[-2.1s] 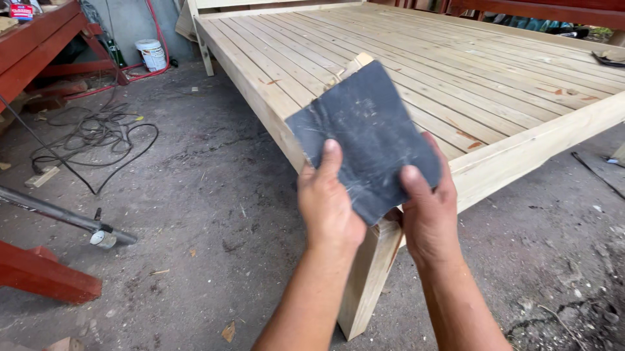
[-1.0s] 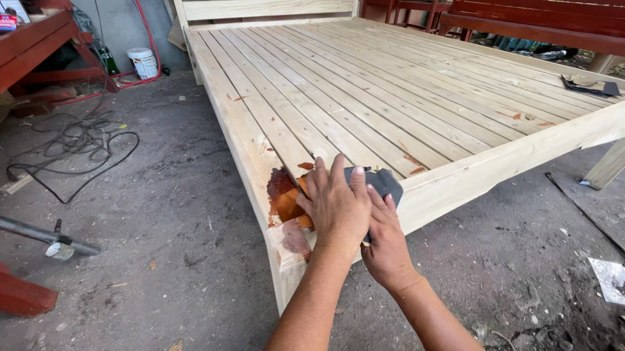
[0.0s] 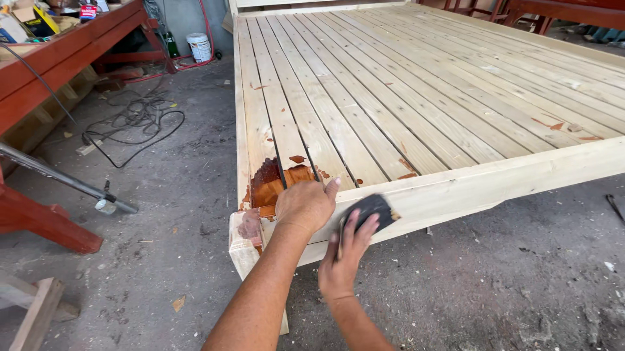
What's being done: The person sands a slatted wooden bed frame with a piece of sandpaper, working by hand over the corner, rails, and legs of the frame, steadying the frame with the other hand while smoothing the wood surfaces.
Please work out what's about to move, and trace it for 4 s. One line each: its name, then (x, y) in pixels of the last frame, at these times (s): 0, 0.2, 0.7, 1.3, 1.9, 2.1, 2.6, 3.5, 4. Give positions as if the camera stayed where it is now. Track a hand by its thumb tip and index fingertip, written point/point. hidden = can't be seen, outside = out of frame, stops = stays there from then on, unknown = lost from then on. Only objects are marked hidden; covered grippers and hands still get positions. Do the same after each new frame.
dark sandpaper wrapped around a wooden block: (368, 216) (439, 206) (385, 229) (376, 233) (402, 236) (340, 253) (322, 238) (420, 203) (429, 208)
left hand: (338, 179)/(320, 204) (341, 187)/(324, 211) (362, 190)/(345, 208) (369, 189)/(348, 203) (374, 194)/(355, 203) (371, 203)/(358, 203) (377, 175)/(372, 190) (356, 145)/(368, 163) (366, 163)/(364, 179)
right hand: (351, 215)/(378, 187) (418, 195)/(460, 187) (373, 221)/(397, 213) (362, 228)/(389, 216) (384, 226)/(395, 218) (330, 240)/(350, 227) (314, 239)/(334, 218) (390, 193)/(419, 175) (402, 199)/(422, 192)

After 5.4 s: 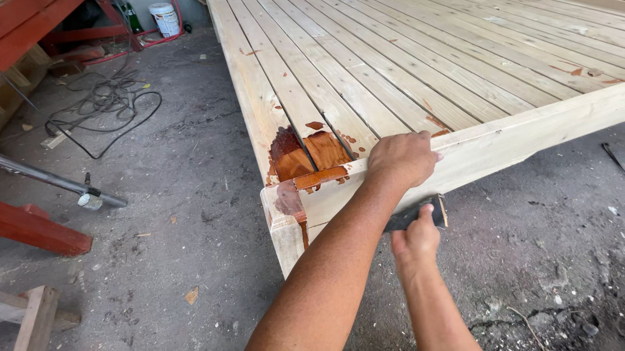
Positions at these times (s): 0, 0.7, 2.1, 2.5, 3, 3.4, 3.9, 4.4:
dark sandpaper wrapped around a wooden block: (420, 214) (395, 233) (527, 169) (523, 172) (535, 168) (526, 172) (471, 191) (446, 204)
left hand: (442, 155)/(421, 149) (440, 153)/(436, 142) (492, 153)/(481, 136) (496, 152)/(484, 133) (497, 153)/(491, 131) (499, 152)/(490, 134) (499, 151)/(493, 136) (504, 150)/(496, 136)
right hand: (427, 204)/(409, 194) (399, 208)/(389, 206) (529, 145)/(531, 138) (528, 152)/(523, 150) (547, 146)/(539, 144) (536, 150)/(532, 146) (474, 178)/(490, 169) (439, 194)/(456, 184)

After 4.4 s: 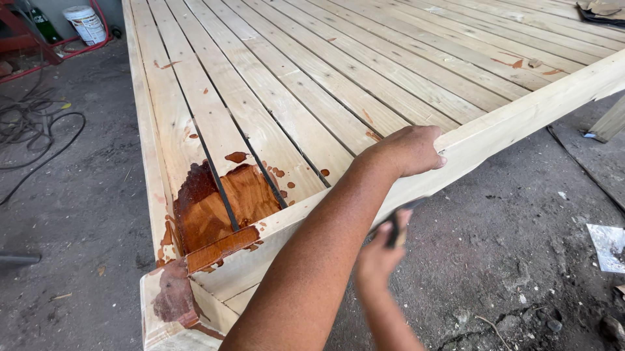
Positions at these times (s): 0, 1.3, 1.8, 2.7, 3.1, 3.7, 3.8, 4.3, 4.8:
dark sandpaper wrapped around a wooden block: (398, 222) (460, 178) (419, 204) (475, 173) (477, 180) (438, 222) (405, 259) (348, 288) (305, 309)
left hand: (450, 163)/(442, 144) (453, 163)/(448, 144) (455, 154)/(445, 141) (433, 166)/(419, 176) (424, 173)/(409, 185) (420, 190)/(412, 202) (423, 188)/(414, 200) (423, 191)/(413, 208) (430, 184)/(419, 202)
right hand: (390, 214)/(408, 198) (447, 166)/(452, 154) (405, 193)/(396, 185) (463, 159)/(447, 156) (470, 167)/(432, 170) (424, 210)/(393, 202) (391, 232)/(363, 236) (351, 249)/(331, 251) (321, 267)/(301, 264)

